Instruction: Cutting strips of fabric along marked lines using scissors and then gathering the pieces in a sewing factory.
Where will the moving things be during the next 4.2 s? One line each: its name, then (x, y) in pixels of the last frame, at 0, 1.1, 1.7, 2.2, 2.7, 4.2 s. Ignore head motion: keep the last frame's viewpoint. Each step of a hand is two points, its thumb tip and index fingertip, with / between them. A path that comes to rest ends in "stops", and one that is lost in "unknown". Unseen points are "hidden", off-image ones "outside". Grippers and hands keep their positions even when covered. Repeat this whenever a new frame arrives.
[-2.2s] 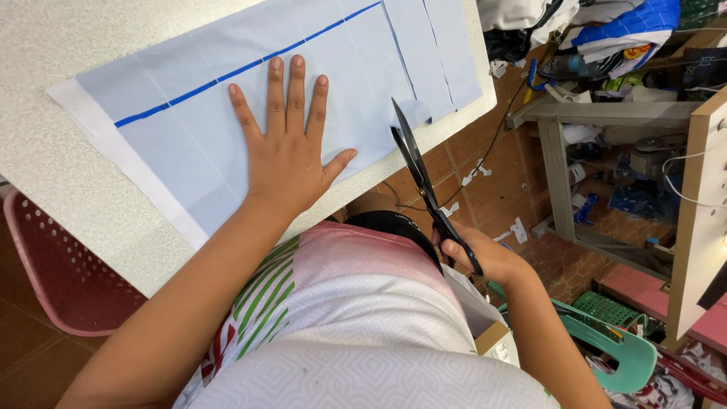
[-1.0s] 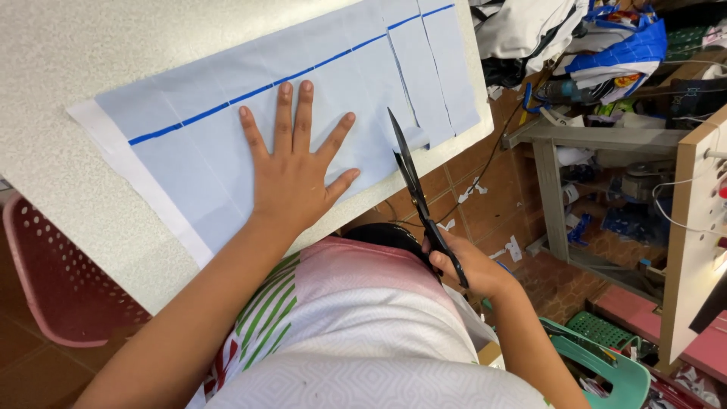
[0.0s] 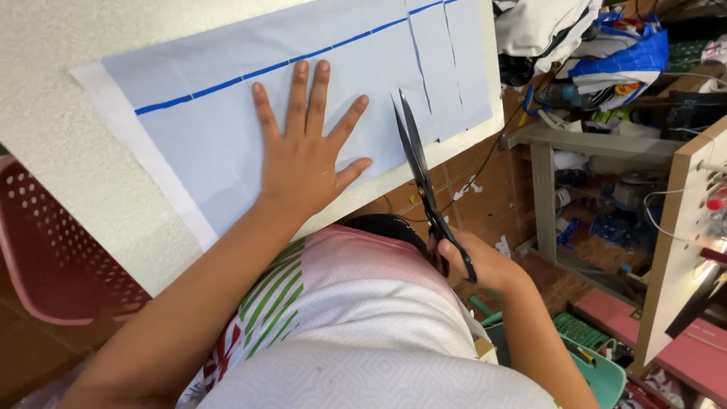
large black scissors: (427, 193) (399, 113) (396, 100) (492, 168) (501, 202) (425, 184)
bunch of light blue fabric strips: (452, 66) (452, 66) (452, 66) (439, 85) hidden hidden
left hand: (372, 161)/(370, 94) (369, 157)/(354, 81) (368, 159)/(355, 86) (404, 121)/(482, 55) unknown
right hand: (438, 242)/(430, 255) (396, 159)/(411, 197) (389, 145)/(407, 187) (484, 211)/(503, 230) (483, 246)/(501, 267) (430, 235)/(428, 234)

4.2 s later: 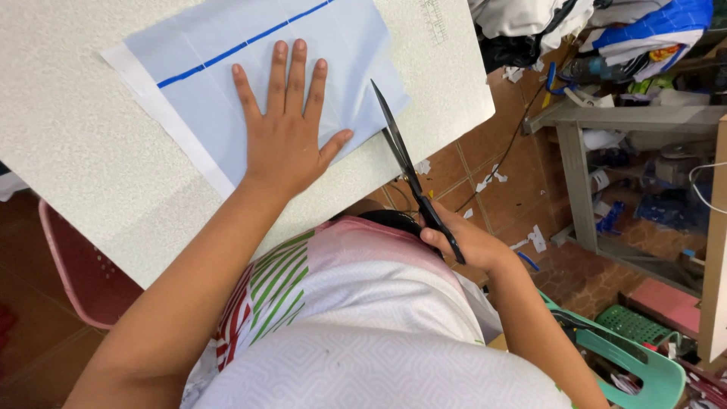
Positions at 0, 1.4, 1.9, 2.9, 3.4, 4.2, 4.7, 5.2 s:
large black scissors: (413, 182) (417, 180) (404, 167) (391, 126) (376, 93) (439, 229) (394, 207) (398, 208)
light blue fabric panel with blue stripe: (264, 91) (264, 91) (283, 106) (282, 99) (273, 103) (274, 101) (282, 99) (282, 102)
left hand: (355, 130)/(324, 58) (360, 137)/(323, 51) (370, 164)/(342, 84) (353, 119)/(322, 39) (351, 119)/(320, 39) (311, 173)/(268, 91) (327, 195)/(275, 100) (322, 191)/(272, 99)
right hand: (419, 232)/(423, 231) (417, 229)/(442, 245) (405, 217)/(413, 226) (384, 176)/(409, 198) (379, 136)/(394, 171) (437, 271)/(439, 299) (405, 264)/(404, 260) (405, 261)/(407, 249)

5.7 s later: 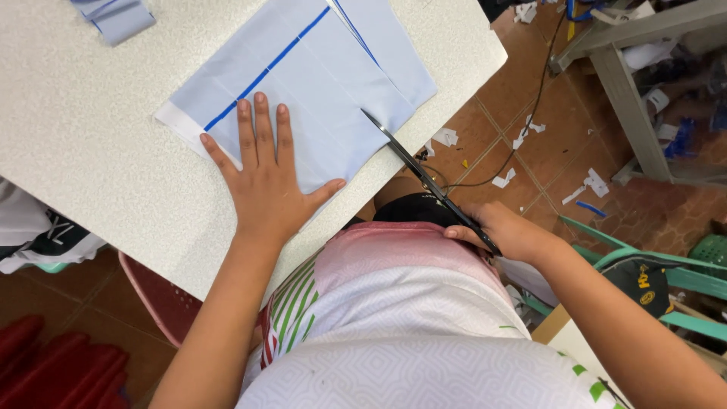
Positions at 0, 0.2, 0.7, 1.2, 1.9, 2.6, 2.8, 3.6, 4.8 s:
large black scissors: (428, 183) (426, 181) (407, 165) (407, 158) (387, 128) (454, 151) (507, 169) (475, 210) (418, 209)
light blue fabric panel with blue stripe: (293, 105) (294, 109) (293, 115) (295, 111) (297, 131) stops
bunch of light blue fabric strips: (392, 45) (392, 45) (392, 45) (392, 45) (392, 45) (392, 45) (371, 53) hidden hidden
left hand: (350, 181)/(280, 105) (353, 186)/(285, 112) (356, 186)/(289, 114) (357, 186)/(288, 111) (357, 186)/(290, 114) (338, 112)/(356, 67) (359, 51)/(392, 40) (331, 219)/(253, 157) (327, 220)/(248, 154)
right hand: (444, 233)/(465, 235) (443, 233)/(457, 236) (417, 211)/(437, 217) (425, 207)/(446, 219) (402, 178)/(422, 190) (447, 202)/(454, 223) (497, 220)/(498, 249) (502, 248)/(488, 256) (435, 267)/(449, 254)

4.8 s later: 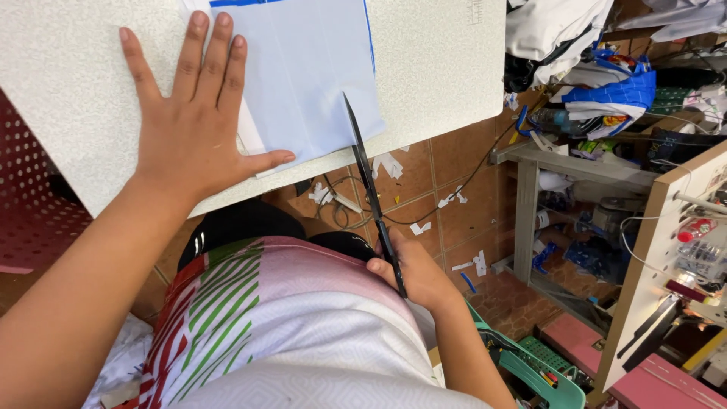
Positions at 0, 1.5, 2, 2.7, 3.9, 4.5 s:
large black scissors: (374, 201) (366, 174) (359, 142) (349, 124) (411, 183) (340, 221)
left hand: (295, 157)/(241, 35) (285, 150)/(236, 28) (279, 151)/(232, 30) (281, 148)/(236, 30) (273, 135)/(244, 46) (273, 163)/(228, 55)
right hand: (368, 262)/(381, 257) (366, 224)/(374, 250) (350, 192)/(359, 216) (333, 177)/(360, 210) (391, 227)/(392, 259) (343, 279)/(340, 272)

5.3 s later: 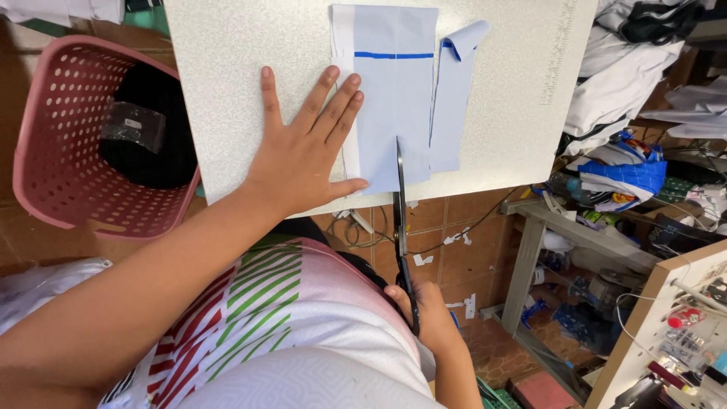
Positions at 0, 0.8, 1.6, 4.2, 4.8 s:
large black scissors: (402, 236) (405, 194) (403, 153) (399, 281) (376, 264)
left hand: (370, 182)/(364, 90) (372, 177)/(367, 84) (376, 170)/(369, 80) (394, 73)/(417, 63) (368, 169)/(364, 95)
right hand: (387, 284)/(408, 304) (389, 241)/(401, 270) (388, 198)/(390, 227) (387, 330)/(384, 329) (371, 324)/(372, 319)

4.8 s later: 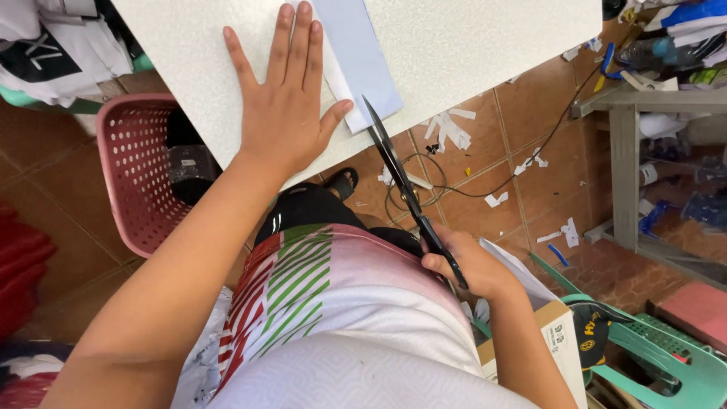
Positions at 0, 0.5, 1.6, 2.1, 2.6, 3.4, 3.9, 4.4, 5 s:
large black scissors: (411, 199) (401, 198) (389, 171) (377, 144) (380, 154) (364, 107) (352, 87) (354, 64) (491, 183)
light blue fabric panel with blue stripe: (358, 57) (358, 57) (357, 42) (352, 27) (352, 27) (352, 27) (352, 27) (352, 27) outside
left hand: (356, 97)/(319, 18) (354, 97)/(317, 19) (338, 56)/outside (322, 30)/outside (315, 21)/outside (315, 17)/outside (314, 13)/outside (325, 33)/outside outside
right hand: (421, 257)/(428, 256) (400, 248)/(424, 257) (389, 227)/(407, 235) (376, 202)/(396, 214) (378, 202)/(399, 218) (369, 157)/(389, 185) (346, 138)/(374, 172) (357, 120)/(389, 158) (468, 225)/(469, 253)

